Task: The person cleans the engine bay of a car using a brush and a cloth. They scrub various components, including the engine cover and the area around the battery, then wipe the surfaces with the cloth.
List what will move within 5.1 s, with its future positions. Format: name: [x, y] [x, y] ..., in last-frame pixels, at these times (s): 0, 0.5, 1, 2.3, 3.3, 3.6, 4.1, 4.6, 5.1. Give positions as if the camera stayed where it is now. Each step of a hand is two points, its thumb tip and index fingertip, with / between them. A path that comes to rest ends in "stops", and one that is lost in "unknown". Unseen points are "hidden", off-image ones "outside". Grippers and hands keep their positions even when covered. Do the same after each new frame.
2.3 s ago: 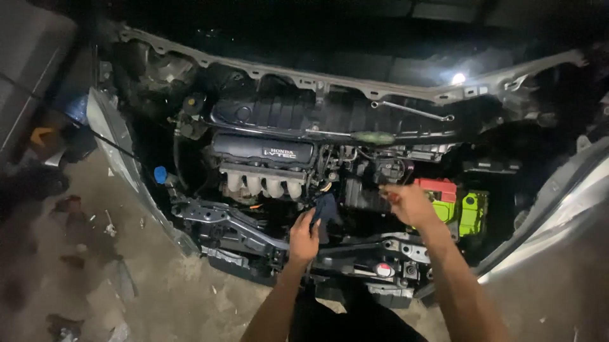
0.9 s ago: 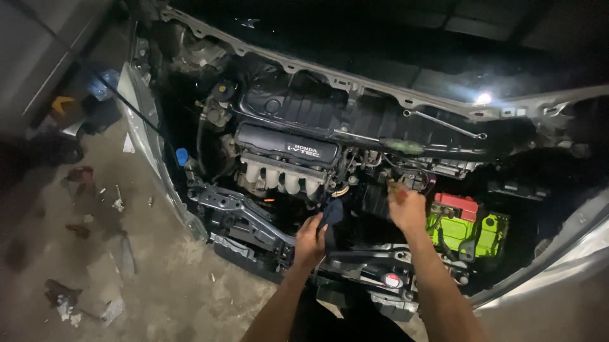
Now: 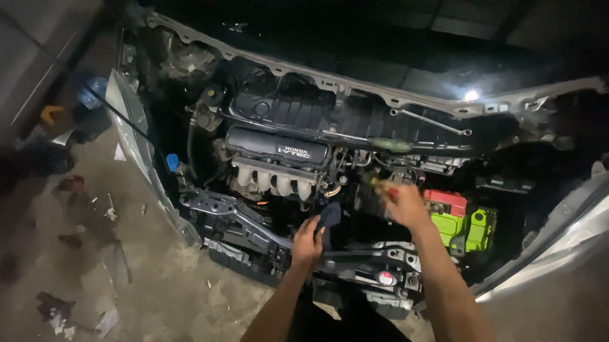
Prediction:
yellow paintbrush with red tip: [383, 187] [395, 195] [418, 191] [440, 240] [444, 231] [466, 240] [448, 239] [444, 236] [445, 235]
dark blue cloth: [329, 219] [333, 213] [354, 191] [379, 201] [360, 212] [384, 210] [362, 198] [372, 196] [388, 202]
left hand: [322, 228]/[320, 216] [324, 220]/[323, 208] [352, 190]/[343, 184] [377, 225]/[400, 218] [382, 231]/[361, 214] [390, 214]/[374, 226] [380, 215]/[373, 198] [383, 228]/[404, 214] [399, 230]/[412, 222]
right hand: [377, 204]/[378, 199] [389, 199]/[389, 190] [412, 196]/[413, 190] [441, 240]/[442, 235] [448, 233]/[447, 229] [470, 242]/[472, 239] [454, 244]/[454, 240] [451, 237]/[449, 235] [450, 239]/[449, 236]

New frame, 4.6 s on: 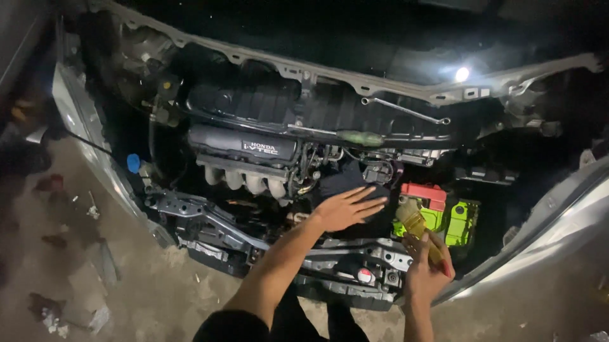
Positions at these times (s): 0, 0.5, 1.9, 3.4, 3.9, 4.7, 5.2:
yellow paintbrush with red tip: [420, 233] [421, 231] [468, 144] [305, 106] [328, 97] [356, 94] [426, 123]
dark blue cloth: [348, 188] [367, 193] [373, 133] [250, 121] [334, 194] [308, 204] [305, 103]
silver ring wrench: [405, 110] [405, 110] [394, 101] [241, 91] [252, 99] stops
green-handled screwdriver: [349, 136] [349, 136] [315, 128] [212, 103] [237, 113] stops
left hand: [361, 221]/[382, 206] [378, 222]/[392, 213] [367, 139]/[370, 122] [239, 122]/[249, 104] [336, 190]/[339, 170] [307, 220]/[305, 211] [310, 137]/[298, 109]
right hand: [426, 234]/[425, 230] [426, 235]/[426, 231] [421, 129]/[421, 114] [265, 95]/[269, 102] [339, 70]/[347, 90] [356, 75]/[357, 99] [425, 124]/[430, 120]

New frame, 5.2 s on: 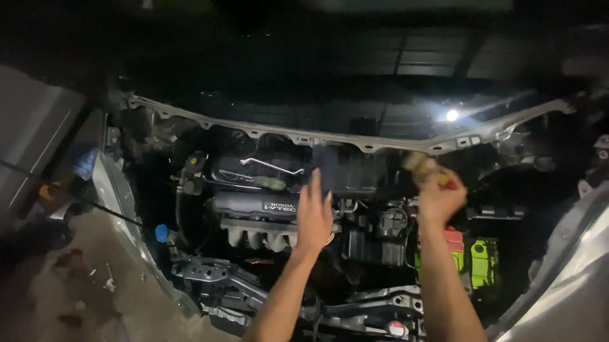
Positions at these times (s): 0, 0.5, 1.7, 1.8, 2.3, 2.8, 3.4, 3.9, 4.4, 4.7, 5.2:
yellow paintbrush with red tip: [431, 172] [385, 169] [467, 169] [486, 167] [491, 176] [367, 182] [407, 184] [518, 189] [507, 235] [493, 239] [479, 248]
dark blue cloth: [321, 166] [347, 165] [349, 164] [349, 164] [349, 165] [300, 160] [307, 166] [350, 171] [347, 157] [353, 171] [347, 154]
left hand: [328, 196]/[315, 172] [342, 190]/[339, 169] [342, 185]/[339, 168] [341, 184]/[339, 167] [342, 186]/[338, 169] [295, 188]/[285, 163] [295, 189]/[293, 167] [350, 187]/[351, 171] [352, 183]/[348, 159] [365, 190]/[362, 172] [353, 174]/[344, 158]
right hand: [430, 173]/[434, 169] [398, 164]/[397, 168] [485, 167]/[492, 173] [492, 166]/[498, 173] [481, 173]/[482, 175] [374, 182]/[375, 178] [417, 180]/[418, 171] [519, 192]/[518, 193] [507, 239]/[508, 230] [498, 245]/[499, 237] [486, 255]/[480, 253]

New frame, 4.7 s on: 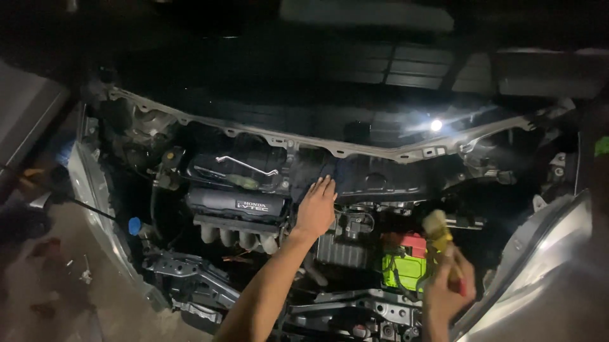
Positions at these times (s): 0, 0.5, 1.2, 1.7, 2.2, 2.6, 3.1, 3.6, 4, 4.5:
yellow paintbrush with red tip: [445, 247] [432, 255] [432, 275] [425, 290] [423, 295] [380, 186] [411, 175] [436, 179] [474, 172] [471, 160]
dark blue cloth: [325, 175] [320, 158] [311, 158] [315, 162] [351, 169] [352, 170] [348, 166] [346, 169] [376, 171] [380, 171]
left hand: [335, 194]/[334, 177] [325, 178]/[318, 162] [313, 175]/[309, 152] [325, 180]/[327, 162] [344, 188]/[349, 172] [341, 181]/[352, 170] [343, 180]/[350, 167] [352, 181]/[351, 164] [383, 187]/[386, 171] [390, 189]/[387, 169]
right hand: [449, 252]/[451, 245] [437, 262]/[434, 259] [439, 276]/[436, 276] [434, 295]/[433, 293] [432, 300]/[430, 299] [382, 185]/[383, 183] [409, 178]/[409, 175] [438, 184]/[440, 180] [470, 173]/[475, 171] [477, 158]/[473, 162]

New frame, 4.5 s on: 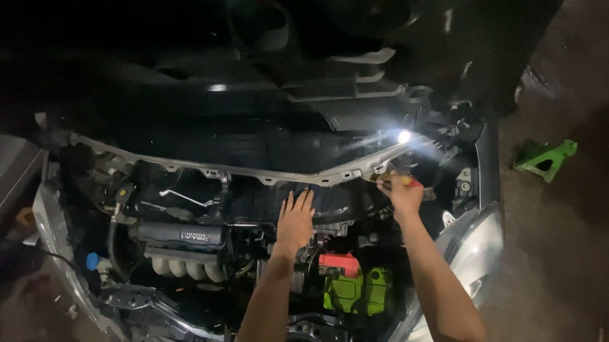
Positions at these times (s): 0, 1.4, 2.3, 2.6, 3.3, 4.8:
yellow paintbrush with red tip: [392, 179] [412, 181] [395, 185] [385, 194] [402, 172] [412, 183]
right hand: [397, 176]/[396, 180] [403, 182]/[411, 188] [390, 190]/[397, 187] [382, 195]/[383, 192] [401, 179]/[411, 184] [403, 185]/[409, 186]

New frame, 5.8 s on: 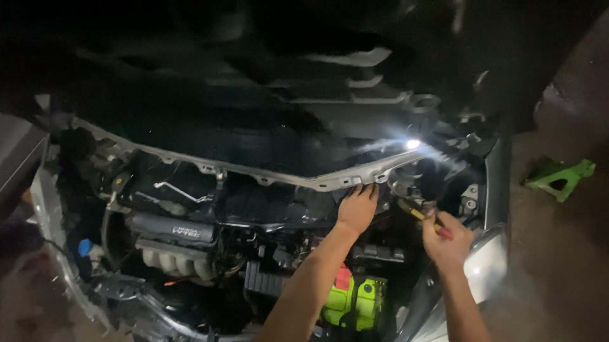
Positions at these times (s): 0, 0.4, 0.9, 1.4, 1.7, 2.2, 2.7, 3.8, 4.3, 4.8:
dark blue cloth: [374, 195] [381, 190] [384, 185] [378, 187] [393, 191] [381, 201] [369, 204] [367, 198] [377, 219] [363, 214]
left hand: [370, 214]/[375, 187] [377, 209]/[382, 192] [386, 201]/[380, 189] [380, 199]/[376, 185] [388, 208]/[392, 199] [382, 211]/[387, 201] [373, 218]/[375, 208] [369, 214]/[367, 205] [385, 234]/[388, 226] [380, 235]/[394, 222]

